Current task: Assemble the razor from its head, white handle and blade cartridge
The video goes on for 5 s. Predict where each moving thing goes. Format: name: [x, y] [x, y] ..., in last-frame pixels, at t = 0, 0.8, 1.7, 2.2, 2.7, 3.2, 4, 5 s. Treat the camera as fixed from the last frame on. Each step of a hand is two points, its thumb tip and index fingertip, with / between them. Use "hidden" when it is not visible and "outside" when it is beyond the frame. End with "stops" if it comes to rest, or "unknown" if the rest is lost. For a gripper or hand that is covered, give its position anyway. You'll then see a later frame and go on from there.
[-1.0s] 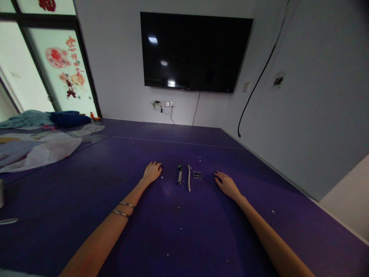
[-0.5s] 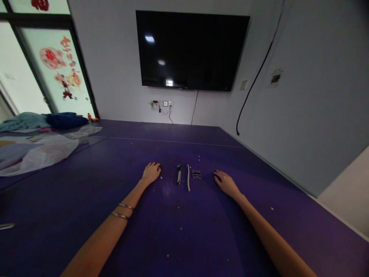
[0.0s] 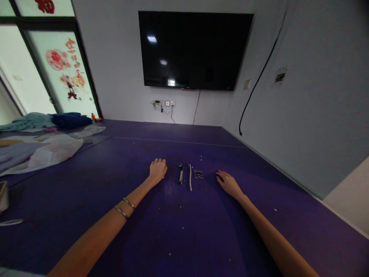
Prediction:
black and silver razor: [181, 174] [181, 174] [177, 167] [174, 168] [172, 168] [172, 172] [173, 170] [178, 163]
left hand: [166, 165]/[165, 164] [186, 173]/[181, 171] [180, 162]/[179, 165] [176, 163]/[177, 166] [175, 161]/[178, 165] [174, 165]/[175, 171] [173, 165]/[174, 172] [179, 157]/[182, 164]

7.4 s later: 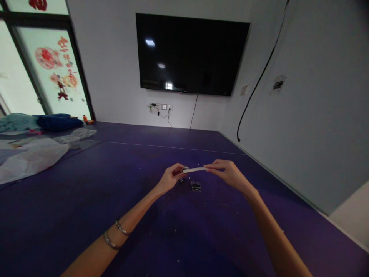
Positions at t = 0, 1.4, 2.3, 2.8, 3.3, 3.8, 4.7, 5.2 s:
long white handle: [203, 168] [203, 168] [203, 166] [204, 169] [204, 167] [205, 166] [206, 166] [206, 158]

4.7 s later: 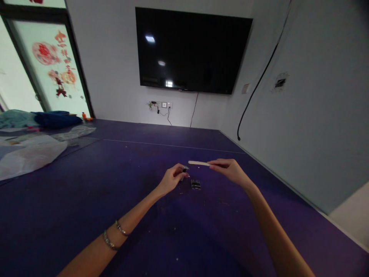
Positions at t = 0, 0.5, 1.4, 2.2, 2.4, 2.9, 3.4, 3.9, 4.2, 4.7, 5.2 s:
long white handle: [207, 165] [207, 156] [198, 186] [197, 188] [196, 188] [194, 194] [197, 188] [192, 189] [193, 187] [192, 192] [192, 193]
right hand: [211, 167]/[207, 164] [209, 164]/[205, 161] [200, 183]/[195, 187] [198, 188]/[193, 192] [197, 188]/[192, 193] [196, 189]/[191, 194] [196, 188]/[192, 192] [193, 187]/[189, 191] stops

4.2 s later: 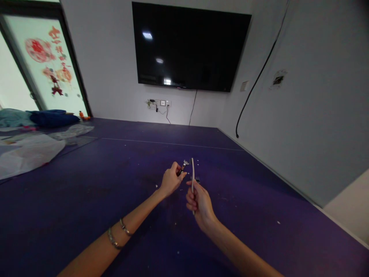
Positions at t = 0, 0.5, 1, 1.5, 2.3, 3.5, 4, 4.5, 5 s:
black and silver razor: [182, 168] [182, 169] [182, 169] [182, 169] [184, 176] [182, 167] [183, 170] [185, 174] [186, 176]
long white handle: [193, 184] [192, 188] [192, 189] [195, 186] [194, 184] [210, 165] [209, 169] [207, 172] [206, 172]
left hand: [185, 173]/[181, 172] [185, 173]/[181, 171] [186, 173]/[181, 172] [187, 172]/[182, 171] [189, 172]/[184, 172] [184, 168]/[187, 167] [184, 170]/[189, 168] [186, 172]/[190, 174] [188, 175]/[191, 177]
right hand: [193, 183]/[188, 187] [192, 185]/[188, 189] [192, 186]/[188, 190] [195, 184]/[192, 189] [193, 181]/[190, 187] [210, 165]/[207, 165] [211, 171]/[208, 175] [208, 173]/[206, 176] [207, 172]/[205, 174]

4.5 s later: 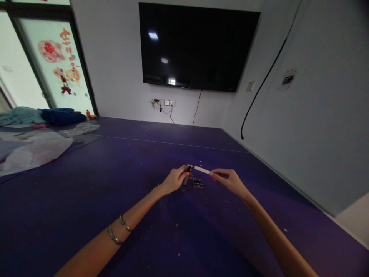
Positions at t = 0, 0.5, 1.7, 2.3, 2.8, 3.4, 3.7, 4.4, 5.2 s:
black and silver razor: [187, 175] [189, 177] [189, 177] [185, 173] [183, 173] [183, 174] [185, 174] [182, 169] [184, 175]
long white handle: [210, 173] [209, 173] [213, 176] [203, 172] [200, 174] [198, 173] [197, 172] [204, 175] [203, 175]
right hand: [211, 175]/[209, 177] [210, 174]/[208, 176] [211, 176]/[210, 178] [203, 172]/[201, 162] [201, 176]/[195, 168] [200, 177]/[195, 168] [200, 176]/[195, 167] [205, 179]/[201, 169] [208, 178]/[201, 172]

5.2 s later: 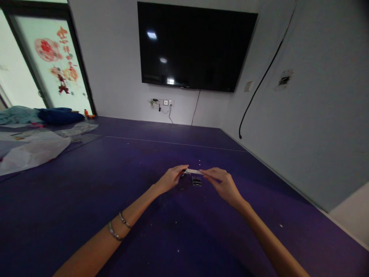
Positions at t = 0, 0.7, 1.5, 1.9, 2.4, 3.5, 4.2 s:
long white handle: [202, 173] [199, 177] [201, 179] [204, 175] [205, 176] [190, 191] [188, 191]
right hand: [206, 177]/[199, 171] [202, 180]/[195, 175] [204, 180]/[198, 176] [207, 179]/[200, 175] [208, 179]/[201, 174] [187, 178]/[188, 183] [184, 177]/[186, 182]

